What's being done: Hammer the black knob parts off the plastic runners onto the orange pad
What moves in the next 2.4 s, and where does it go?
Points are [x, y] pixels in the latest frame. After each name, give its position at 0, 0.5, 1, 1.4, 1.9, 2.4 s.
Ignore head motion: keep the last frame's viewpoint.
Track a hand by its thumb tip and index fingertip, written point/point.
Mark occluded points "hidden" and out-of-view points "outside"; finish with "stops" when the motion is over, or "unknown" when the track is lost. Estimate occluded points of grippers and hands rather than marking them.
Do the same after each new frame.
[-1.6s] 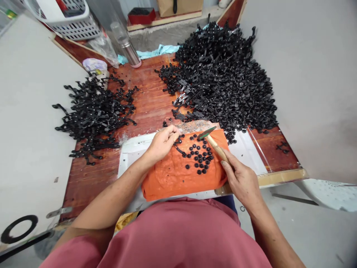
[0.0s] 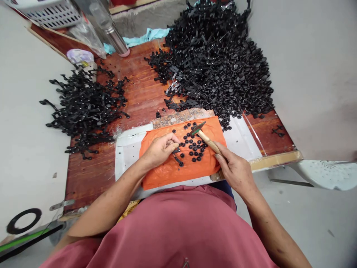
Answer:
small hammer with wooden handle and green head: [208, 141] [205, 145] [201, 148] [205, 148] [206, 144] [193, 141]
black plastic runner with knobs: [176, 155] [178, 155] [178, 154] [177, 154] [177, 157] [179, 162]
left hand: [179, 145]/[178, 146] [178, 144]/[178, 147] [176, 144]/[179, 145] [175, 144]/[176, 144] [177, 147]/[177, 145] [183, 166]/[180, 156]
right hand: [219, 154]/[215, 142] [219, 160]/[213, 145] [217, 163]/[210, 147] [217, 165]/[209, 148] [212, 159]/[206, 145] [185, 167]/[189, 167]

